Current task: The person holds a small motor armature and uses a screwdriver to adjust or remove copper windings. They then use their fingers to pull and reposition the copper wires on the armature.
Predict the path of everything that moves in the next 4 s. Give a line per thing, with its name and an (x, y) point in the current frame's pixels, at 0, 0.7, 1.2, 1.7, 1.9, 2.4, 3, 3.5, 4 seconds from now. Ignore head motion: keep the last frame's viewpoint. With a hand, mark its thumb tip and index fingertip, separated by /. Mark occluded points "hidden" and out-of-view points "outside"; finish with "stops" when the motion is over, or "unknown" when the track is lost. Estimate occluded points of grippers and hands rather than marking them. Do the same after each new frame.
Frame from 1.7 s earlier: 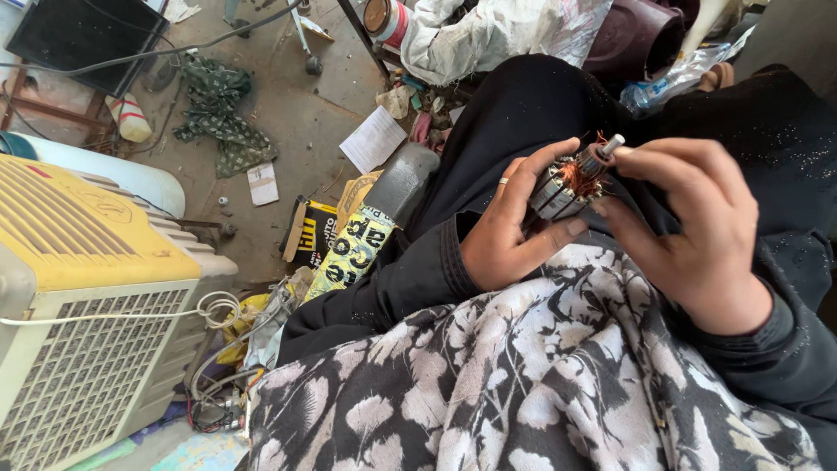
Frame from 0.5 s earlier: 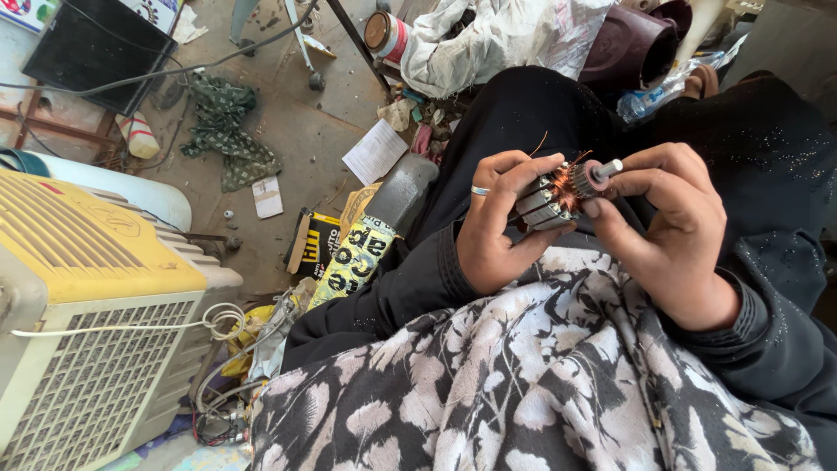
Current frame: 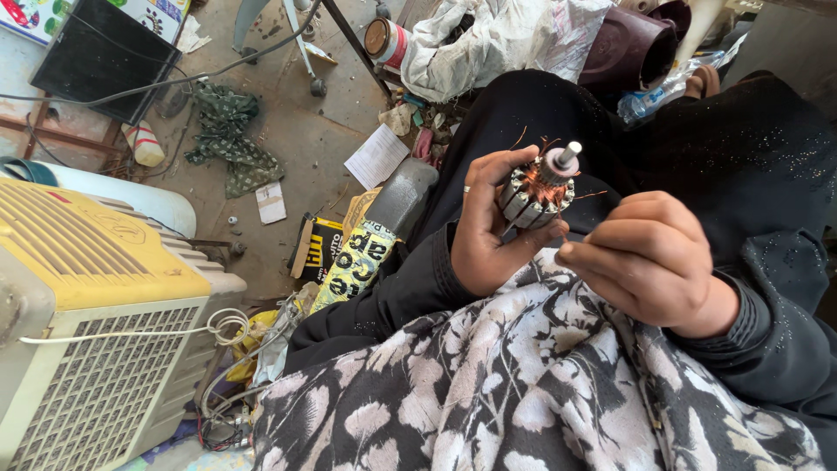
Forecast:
small motor armature with copper windings: (539, 191) (557, 210) (558, 213) (549, 212) (553, 213) (554, 222) stops
left hand: (561, 232)/(529, 151) (571, 256)/(555, 173) (567, 261)/(574, 179) (561, 253)/(563, 178) (562, 255)/(562, 180) (560, 259)/(567, 191) (562, 260)/(571, 191) (560, 257)/(571, 184) (564, 265)/(568, 185)
right hand: (560, 259)/(570, 243) (599, 214)/(607, 203) (579, 233)/(589, 212) (596, 229)/(571, 210) (599, 236)/(573, 211) (593, 245)/(576, 224) (585, 243)/(578, 217) (592, 236)/(577, 213) (583, 248)/(580, 224)

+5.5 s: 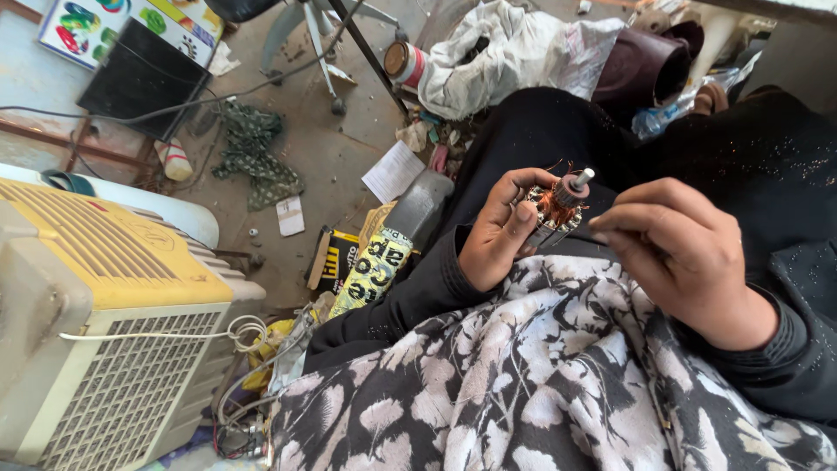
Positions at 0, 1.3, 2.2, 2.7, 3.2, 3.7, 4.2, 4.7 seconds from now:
small motor armature with copper windings: (556, 209) (491, 186) (505, 188) (535, 200) (554, 195) (565, 202) (569, 205) (564, 200)
left hand: (529, 206)/(552, 185) (444, 161)/(528, 163) (461, 161)/(535, 164) (491, 185)/(547, 167) (532, 202)/(551, 157) (562, 218)/(570, 169) (575, 231)/(575, 177) (554, 217)/(562, 169)
right hand: (601, 232)/(602, 220) (604, 220)/(602, 174) (609, 198)/(614, 187) (584, 235)/(568, 227) (601, 220)/(601, 195) (587, 225)/(586, 197) (597, 228)/(602, 212) (610, 196)/(620, 183)

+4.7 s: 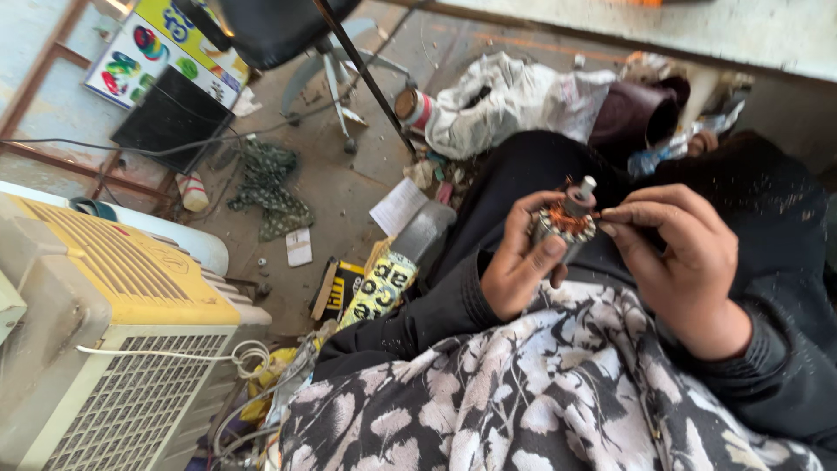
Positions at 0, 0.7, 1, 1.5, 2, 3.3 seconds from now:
left hand: (557, 240)/(564, 198) (572, 254)/(563, 203) (564, 248)/(560, 199) (577, 258)/(560, 209) (585, 271)/(567, 230) (575, 264)/(547, 190)
right hand: (608, 223)/(617, 211) (601, 249)/(605, 239) (608, 242)/(611, 233) (600, 238)/(604, 223) (604, 236)/(606, 225) (594, 237)/(603, 224)

